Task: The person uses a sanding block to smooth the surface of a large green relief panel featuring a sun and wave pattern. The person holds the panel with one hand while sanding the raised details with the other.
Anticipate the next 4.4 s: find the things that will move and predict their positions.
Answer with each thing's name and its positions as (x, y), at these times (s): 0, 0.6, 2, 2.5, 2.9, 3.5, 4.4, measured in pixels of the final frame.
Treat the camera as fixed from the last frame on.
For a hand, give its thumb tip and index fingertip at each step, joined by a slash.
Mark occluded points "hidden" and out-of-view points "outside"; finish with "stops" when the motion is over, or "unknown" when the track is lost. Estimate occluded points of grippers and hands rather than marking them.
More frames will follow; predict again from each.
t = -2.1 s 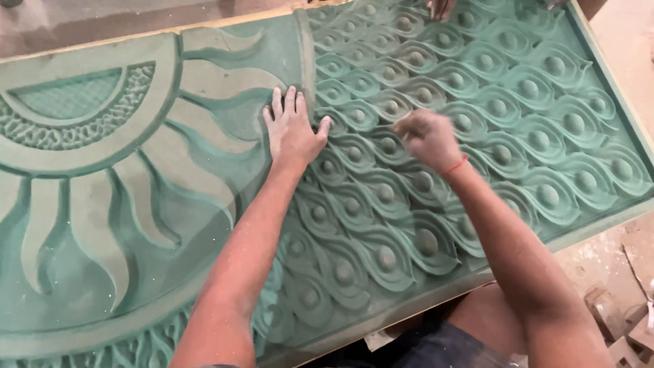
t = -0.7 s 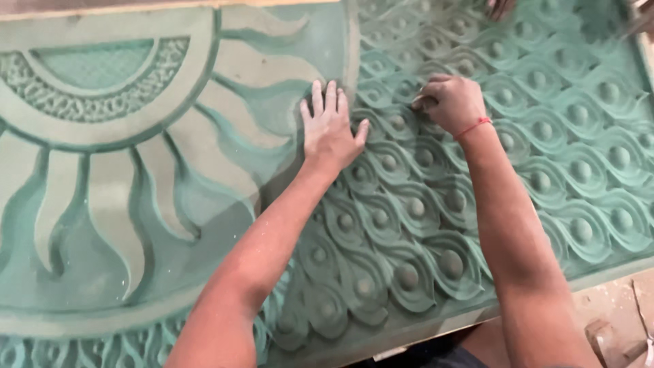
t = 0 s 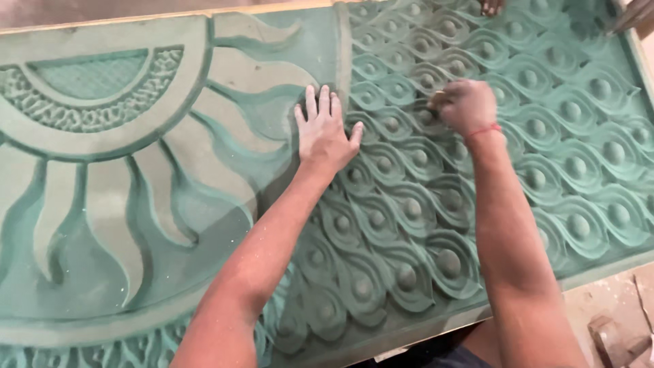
small beige sanding block: (437, 98) (429, 94) (440, 105) (452, 116) (453, 117) (448, 106) (444, 134)
right hand: (433, 102)/(431, 99) (432, 95)/(436, 84) (433, 108)/(443, 98) (440, 116)/(449, 108) (438, 116)/(452, 102) (445, 111)/(452, 103) (449, 139)/(437, 130)

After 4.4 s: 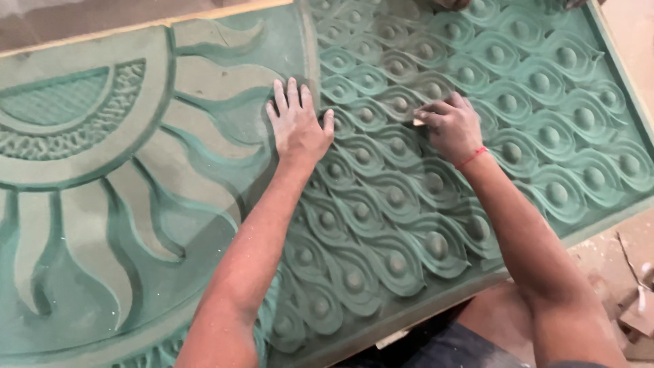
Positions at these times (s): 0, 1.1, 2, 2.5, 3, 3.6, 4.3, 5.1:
small beige sanding block: (420, 119) (403, 118) (382, 94) (389, 102) (400, 110) (391, 113) (394, 123) (417, 115)
right hand: (425, 123)/(413, 115) (406, 124)/(402, 121) (394, 105)/(390, 97) (396, 105)/(391, 98) (398, 110)/(397, 110) (405, 118)/(400, 119) (411, 122)/(408, 121) (416, 121)/(408, 119)

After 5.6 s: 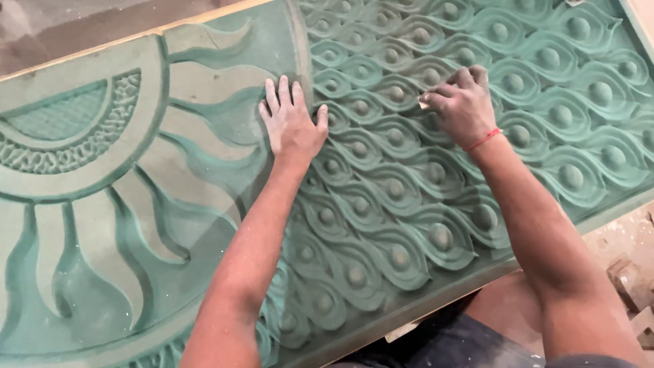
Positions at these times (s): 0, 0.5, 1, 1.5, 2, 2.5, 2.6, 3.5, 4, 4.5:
small beige sanding block: (424, 103) (414, 105) (401, 113) (419, 102) (413, 112) (431, 79) (422, 77) (402, 69) (386, 80) (387, 99)
right hand: (434, 101)/(426, 100) (417, 110)/(409, 109) (413, 111)/(406, 107) (416, 108)/(410, 106) (421, 108)/(413, 105) (419, 85)/(435, 77) (417, 82)/(432, 76) (405, 73)/(410, 67) (383, 82)/(389, 76) (394, 99)/(393, 95)

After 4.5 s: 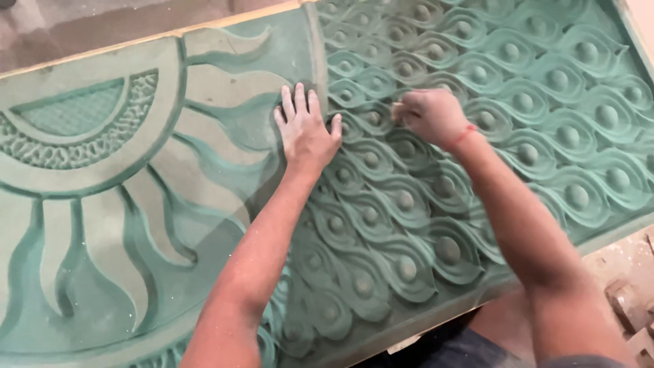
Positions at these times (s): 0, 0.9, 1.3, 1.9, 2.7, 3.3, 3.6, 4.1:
small beige sanding block: (399, 110) (467, 201) (455, 201) (385, 223) (367, 251) (380, 280) (453, 261) (365, 217)
left hand: (338, 118)/(309, 91) (320, 160)/(305, 119) (301, 144)/(273, 112) (300, 144)/(270, 115) (301, 144)/(271, 116) (299, 143)/(270, 115) (294, 150)/(271, 117) (261, 155)/(233, 124)
right hand: (406, 111)/(405, 108) (467, 213)/(465, 192) (458, 226)/(446, 205) (392, 260)/(390, 231) (375, 293)/(368, 259) (383, 306)/(375, 276) (451, 298)/(444, 269) (358, 245)/(352, 216)

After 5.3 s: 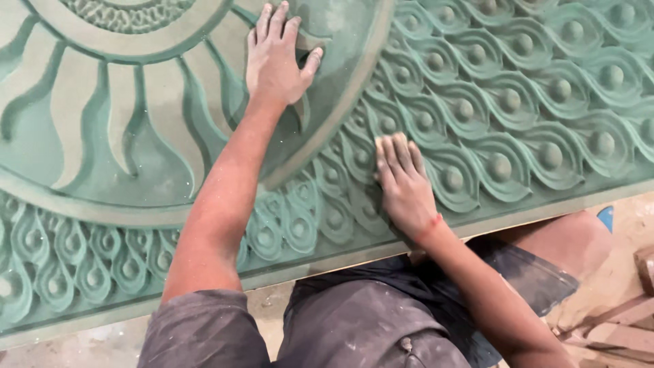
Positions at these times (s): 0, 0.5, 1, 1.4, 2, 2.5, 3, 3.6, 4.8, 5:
small beige sanding block: (390, 143) (366, 123) (495, 46) (463, 66) (405, 90) (388, 57) (398, 42) (558, 22) (526, 97) (564, 91)
left hand: (317, 51)/(294, 19) (317, 51)/(294, 19) (315, 52)/(294, 20) (312, 53)/(292, 20) (310, 55)/(291, 22) (311, 53)/(291, 21) (310, 57)/(291, 23) (306, 58)/(288, 24) (303, 56)/(287, 24) (303, 53)/(286, 20)
right hand: (387, 166)/(385, 139) (367, 156)/(356, 129) (481, 69)/(489, 36) (441, 102)/(434, 68) (415, 119)/(411, 91) (423, 79)/(410, 48) (421, 70)/(408, 42) (522, 56)/(520, 22) (528, 129)/(523, 102) (562, 120)/(565, 109)

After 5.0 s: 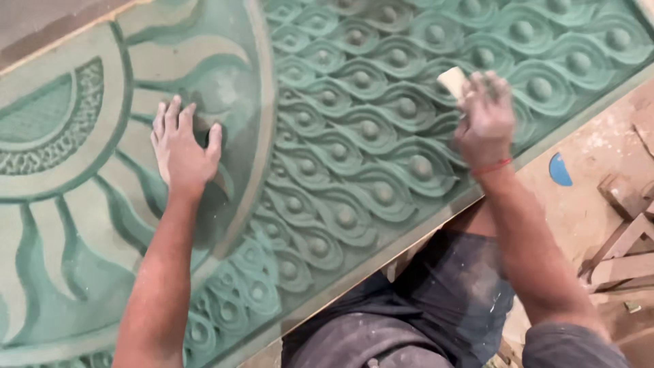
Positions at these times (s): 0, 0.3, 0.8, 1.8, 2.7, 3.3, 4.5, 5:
small beige sanding block: (453, 82) (447, 95) (372, 152) (419, 134) (455, 171) (536, 110) (305, 108) (394, 26)
right hand: (463, 105)/(459, 96) (443, 113)/(453, 92) (398, 158)/(385, 133) (435, 156)/(418, 138) (468, 190)/(453, 171) (515, 130)/(506, 107) (333, 118)/(318, 104) (392, 50)/(390, 21)

